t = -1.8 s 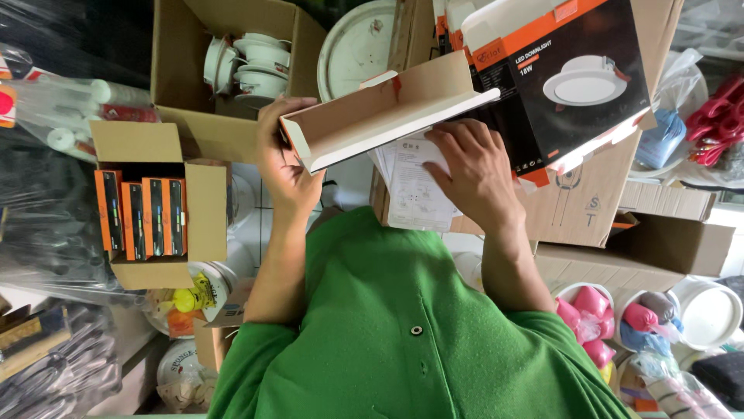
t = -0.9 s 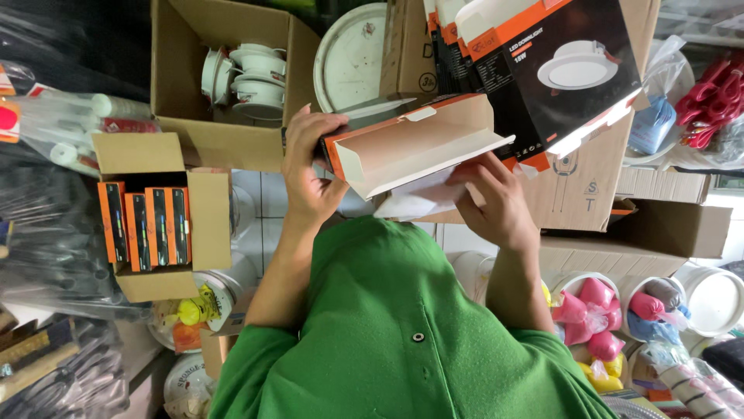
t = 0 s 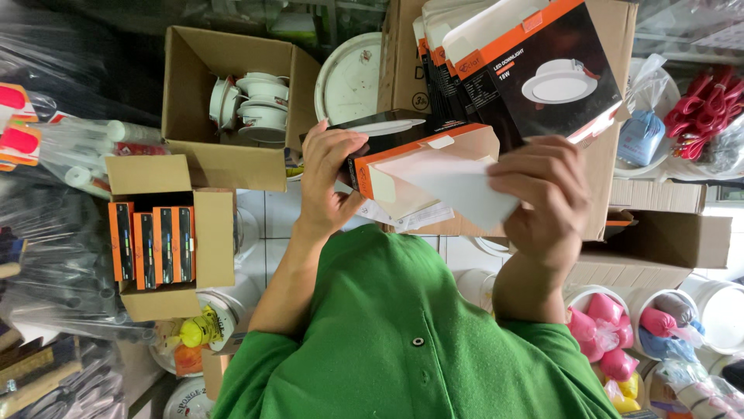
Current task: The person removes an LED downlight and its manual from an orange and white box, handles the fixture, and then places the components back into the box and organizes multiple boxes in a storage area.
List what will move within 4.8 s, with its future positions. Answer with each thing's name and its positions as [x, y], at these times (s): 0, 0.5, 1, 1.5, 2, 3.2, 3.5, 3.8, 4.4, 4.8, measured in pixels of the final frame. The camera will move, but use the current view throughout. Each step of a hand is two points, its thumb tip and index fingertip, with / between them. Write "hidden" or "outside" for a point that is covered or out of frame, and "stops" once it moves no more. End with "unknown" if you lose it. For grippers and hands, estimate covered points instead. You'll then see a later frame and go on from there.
orange and black LED downlight box: [416, 161] [420, 157] [406, 160] [352, 161] [220, 151] [108, 97] [116, 91] [116, 86] [87, 76] [85, 73]
round white LED downlight: [263, 116] [263, 116] [263, 116] [263, 116] [263, 116] [276, 114] [282, 114] [280, 107] [260, 89] [318, 11]
left hand: [379, 180]/[360, 140] [381, 177]/[356, 138] [364, 184]/[326, 155] [341, 202]/[273, 163] [196, 188]/[148, 163] [121, 124]/[106, 125] [123, 119]/[103, 121] [123, 120]/[94, 115] [104, 122]/[58, 117] [90, 126]/[37, 115]
right hand: [496, 177]/[498, 175] [497, 168]/[515, 143] [460, 174]/[498, 126] [406, 180]/[431, 118] [264, 162]/[266, 111] [204, 102]/[199, 93] [208, 91]/[211, 90] [207, 92]/[207, 93] [150, 65]/[148, 58] [211, 22]/[203, 19]

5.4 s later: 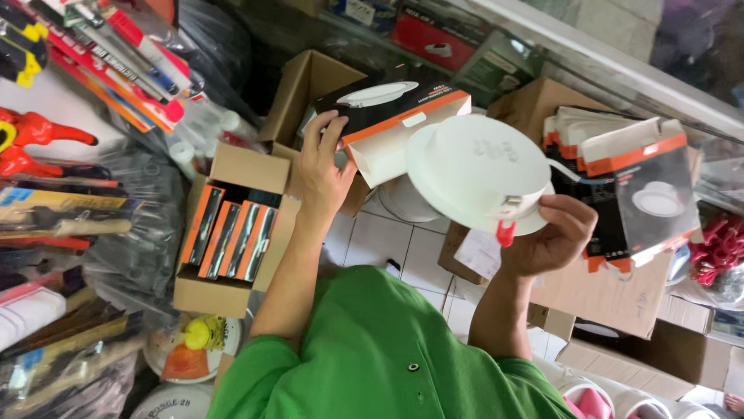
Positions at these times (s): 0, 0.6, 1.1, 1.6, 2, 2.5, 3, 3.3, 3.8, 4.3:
orange and black LED downlight box: [393, 119] [504, 155] [564, 184] [559, 207] [571, 222] [580, 247] [560, 250] [540, 257] [543, 274] [539, 281]
round white LED downlight: [479, 172] [495, 206] [514, 216] [519, 210] [508, 210] [501, 225] [493, 216] [478, 226] [466, 258] [461, 265]
left hand: [349, 149]/[343, 120] [439, 176]/[456, 155] [486, 198]/[514, 181] [495, 222]/[506, 195] [491, 221]/[496, 192] [512, 241]/[508, 193] [502, 237]/[499, 185] [495, 238]/[492, 195] [494, 262]/[486, 207] [500, 279]/[494, 219]
right hand: [517, 202]/[551, 213] [612, 274]/[612, 276] [621, 277]/[642, 289] [589, 257]/[606, 252] [620, 265]/[686, 247] [608, 264]/[682, 260] [578, 273]/[639, 262] [571, 283]/[588, 253] [607, 331]/[572, 273] [563, 305]/[570, 282]

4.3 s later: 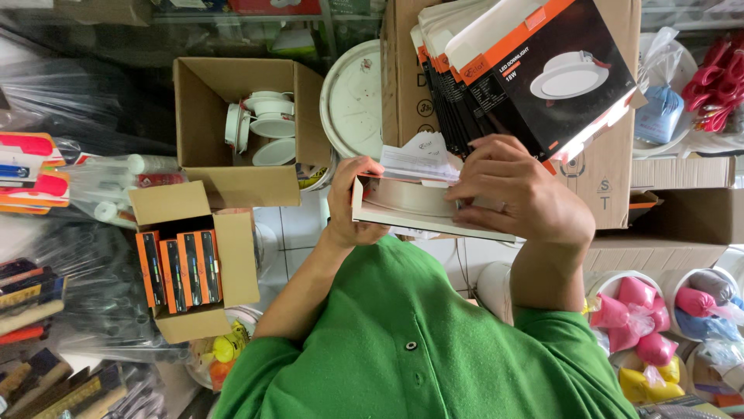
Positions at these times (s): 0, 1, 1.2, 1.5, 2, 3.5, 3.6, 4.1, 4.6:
orange and black LED downlight box: [428, 206] [431, 203] [431, 201] [434, 201] [434, 198] [441, 203] [438, 205] [424, 184] [432, 188]
round white LED downlight: [416, 198] [422, 195] [422, 194] [425, 192] [425, 191] [434, 200] [430, 203] [428, 197] [440, 200]
left hand: [396, 217]/[364, 160] [398, 208]/[366, 154] [398, 210]/[367, 151] [399, 203]/[367, 151] [396, 195]/[364, 145] [400, 219]/[381, 174] [396, 227]/[377, 182] [411, 230]/[384, 193] [418, 225]/[408, 194]
right hand: [456, 222]/[454, 196] [472, 211]/[474, 202] [482, 214]/[480, 207] [492, 208]/[491, 190] [498, 208]/[496, 200] [483, 212]/[486, 198] [481, 210]/[485, 196] [477, 188]/[482, 182] [488, 193]/[483, 180]

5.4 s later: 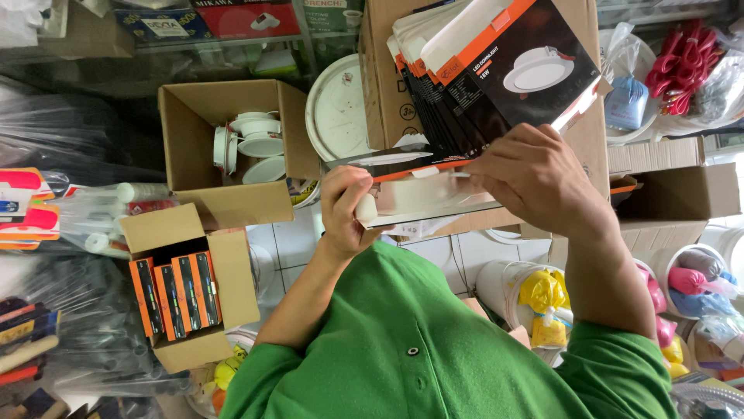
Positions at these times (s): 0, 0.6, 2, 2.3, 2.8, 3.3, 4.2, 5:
orange and black LED downlight box: [424, 189] [418, 182] [394, 143] [400, 148] [401, 158] [406, 179] [409, 198] [437, 202]
round white LED downlight: [423, 193] [413, 185] hidden hidden hidden [396, 174] [406, 190] [435, 169]
left hand: [398, 222]/[366, 180] [390, 211]/[359, 172] [327, 150]/[331, 136] [334, 161]/[336, 142] [340, 169]/[342, 149] [353, 199]/[325, 152] [348, 211]/[343, 152] [401, 190]/[383, 147]
right hand: [475, 179]/[471, 170] [482, 191]/[467, 173] [459, 140]/[460, 106] [447, 163]/[438, 124] [468, 156]/[440, 140] [444, 182]/[438, 171] [435, 182]/[429, 172] [500, 121]/[503, 113]

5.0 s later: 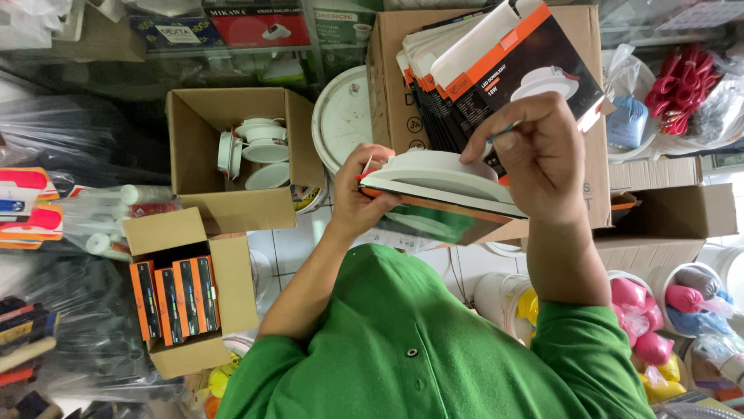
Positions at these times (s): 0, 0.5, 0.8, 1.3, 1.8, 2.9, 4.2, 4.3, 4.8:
orange and black LED downlight box: [439, 209] [427, 202] [424, 195] [420, 205] [429, 200] [426, 208] [432, 208] [431, 208] [441, 206]
round white LED downlight: [439, 177] [424, 165] [424, 170] [425, 188] [441, 180] hidden hidden hidden hidden
left hand: [404, 197]/[388, 154] [385, 191]/[373, 158] [398, 202]/[374, 160] [400, 225]/[365, 143] [398, 205]/[371, 149] [410, 227]/[381, 170] [400, 230]/[391, 168] [400, 228]/[393, 166] [397, 206]/[385, 168]
right hand: [505, 133]/[507, 126] [487, 163]/[490, 146] [487, 176]/[495, 171] [493, 209]/[480, 186] [507, 196]/[522, 182] [451, 223]/[428, 200] [454, 243]/[399, 192] [447, 245]/[397, 195] [441, 221]/[399, 184]

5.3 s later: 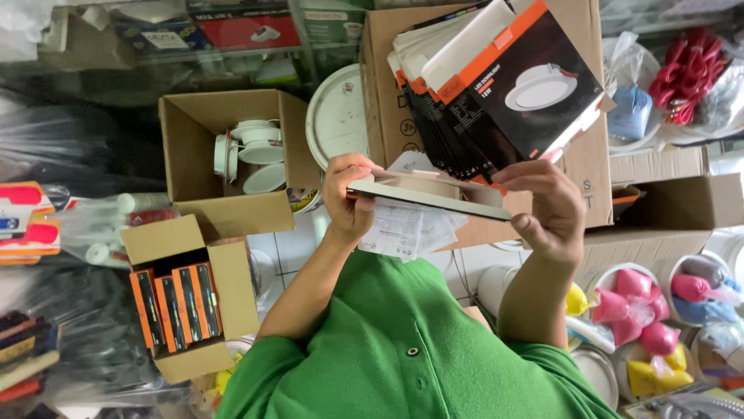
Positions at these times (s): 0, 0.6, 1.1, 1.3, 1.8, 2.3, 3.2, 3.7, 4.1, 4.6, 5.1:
orange and black LED downlight box: [430, 196] [441, 197] [433, 209] [435, 210] [441, 206] [428, 143] [416, 169] [432, 166] [429, 172] [421, 179] [424, 171]
round white LED downlight: [425, 187] hidden hidden hidden hidden hidden hidden [427, 159] [420, 170] hidden hidden
left hand: [370, 204]/[364, 168] [373, 183]/[373, 183] [367, 199]/[383, 186] [372, 194]/[384, 191] [368, 186]/[379, 178] [437, 217]/[423, 161] [360, 183]/[319, 135] [370, 172]/[368, 147] [362, 173]/[362, 158] [354, 164]/[360, 142] [364, 173]/[368, 151]
right hand: [519, 221]/[511, 185] [498, 208]/[486, 190] [510, 210]/[486, 201] [506, 202]/[487, 199] [490, 208]/[493, 194] [453, 201]/[497, 168] [482, 184]/[508, 119] [479, 182]/[485, 165] [489, 174]/[481, 168] [483, 186]/[487, 171] [486, 174]/[479, 168]

